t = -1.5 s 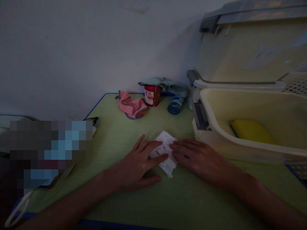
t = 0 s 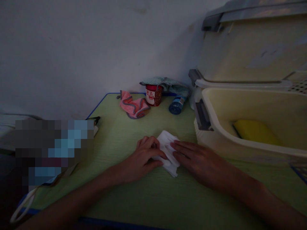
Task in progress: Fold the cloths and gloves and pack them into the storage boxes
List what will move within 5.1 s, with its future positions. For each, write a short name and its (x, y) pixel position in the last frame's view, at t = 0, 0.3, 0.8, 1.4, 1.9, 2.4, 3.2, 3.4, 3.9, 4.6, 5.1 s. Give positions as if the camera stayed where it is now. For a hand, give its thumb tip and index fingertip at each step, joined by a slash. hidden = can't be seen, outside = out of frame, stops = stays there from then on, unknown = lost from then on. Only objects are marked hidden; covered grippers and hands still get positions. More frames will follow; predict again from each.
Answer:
left hand: (162, 161)/(167, 160) (161, 156)/(165, 159) (161, 160)/(168, 156) (163, 174)/(169, 158) (162, 174)/(168, 157) (157, 165)/(168, 154) (160, 162)/(165, 162) (158, 162)/(166, 163) (162, 149)/(163, 156) (165, 144)/(165, 146) (167, 138)/(168, 142)
right hand: (181, 159)/(174, 156) (183, 159)/(173, 156) (186, 159)/(172, 154) (176, 173)/(172, 157) (178, 168)/(168, 156) (179, 159)/(168, 155) (180, 161)/(169, 159) (183, 160)/(169, 161) (177, 156)/(174, 156) (177, 147)/(175, 145) (181, 144)/(173, 143)

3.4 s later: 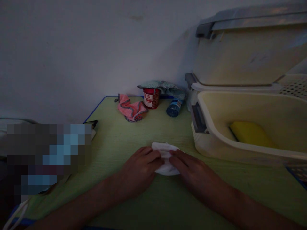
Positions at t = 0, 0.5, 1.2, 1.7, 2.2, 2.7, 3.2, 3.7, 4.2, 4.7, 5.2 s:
white cloth: (166, 159) (168, 155) (167, 152) (166, 152) (167, 151) (165, 151) (167, 151) (167, 150) (173, 150) (176, 170) (177, 169)
left hand: (156, 165)/(164, 166) (160, 152)/(161, 159) (162, 147)/(162, 149) (164, 141)/(166, 145) (165, 140)/(166, 144) (165, 140)/(164, 140) (164, 148)/(166, 148) (160, 154)/(170, 143) (171, 155)/(173, 154) (181, 190)/(190, 177) (186, 189)/(190, 186)
right hand: (181, 163)/(167, 165) (175, 159)/(172, 159) (174, 150)/(173, 148) (178, 147)/(171, 146) (178, 147)/(170, 143) (173, 148)/(168, 149) (176, 153)/(170, 144) (177, 153)/(167, 142) (174, 146)/(174, 140) (169, 167)/(156, 160) (175, 148)/(165, 160)

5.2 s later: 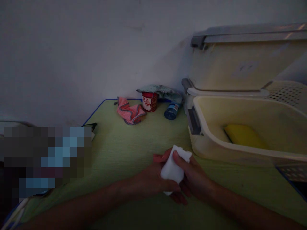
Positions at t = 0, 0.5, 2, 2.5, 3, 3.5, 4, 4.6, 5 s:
white cloth: (174, 169) (175, 169) (175, 168) (174, 163) (176, 157) (176, 153) (175, 151) (168, 177) (166, 180)
left hand: (183, 188)/(187, 186) (185, 197)/(189, 179) (187, 199)/(184, 188) (184, 185)/(186, 177) (186, 175)/(183, 183) (184, 180)/(188, 176) (185, 170)/(184, 176) (172, 174)/(179, 167) (175, 167)/(178, 164)
right hand: (172, 149)/(163, 161) (173, 143)/(168, 158) (174, 141)/(171, 151) (172, 145)/(158, 151) (172, 150)/(162, 150) (175, 143)/(161, 149) (168, 157)/(159, 154) (162, 183)/(152, 176) (159, 189)/(150, 179)

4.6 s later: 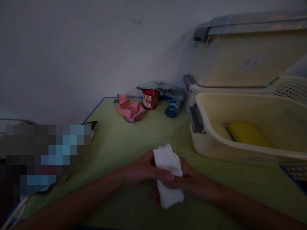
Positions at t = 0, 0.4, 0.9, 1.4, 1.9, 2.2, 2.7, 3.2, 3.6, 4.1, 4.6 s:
white cloth: (168, 176) (167, 180) (166, 182) (165, 182) (177, 195) (281, 172) (234, 130) (230, 134) (228, 138) (225, 143) (230, 145)
left hand: (173, 174)/(180, 166) (176, 167)/(179, 163) (165, 152)/(153, 165) (167, 148)/(152, 159) (187, 158)/(161, 172) (210, 124)/(200, 145) (212, 124)/(226, 122) (209, 127)/(220, 129) (211, 127)/(222, 130) stops
right hand: (162, 182)/(153, 175) (160, 189)/(150, 177) (163, 192)/(164, 194) (162, 163)/(158, 176) (181, 184)/(175, 203) unknown

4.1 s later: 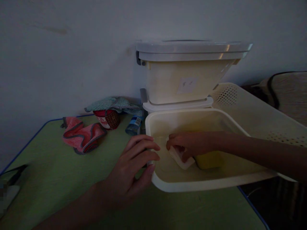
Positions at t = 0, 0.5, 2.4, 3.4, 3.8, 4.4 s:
white cloth: (181, 156) (186, 158) hidden (188, 150) stops
left hand: (153, 161)/(161, 163) (151, 162)/(161, 164) (150, 162)/(161, 163) (147, 165)/(158, 161) (148, 165)/(158, 162) (148, 163)/(160, 163)

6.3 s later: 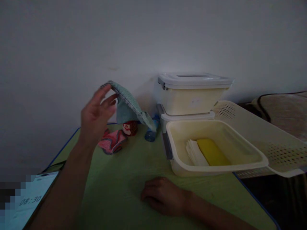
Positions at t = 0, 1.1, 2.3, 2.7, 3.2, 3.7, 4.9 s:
gray-green textured cloth: (130, 106) (136, 159) (127, 163) (95, 197) (95, 179) (124, 204) (130, 203)
pink cloth with gray trim: (112, 141) (118, 125) (119, 140) stops
left hand: (118, 108)/(113, 88) (119, 143)/(125, 137) (94, 167)/(99, 169) (30, 180)/(2, 200) (40, 146)/(23, 148) outside (129, 209)/(127, 179)
right hand: (146, 200)/(142, 204) (144, 211)/(144, 198) (154, 187)/(149, 190) (175, 201)/(173, 215) (164, 138)/(165, 141) (180, 226)/outside (135, 200)/(131, 176)

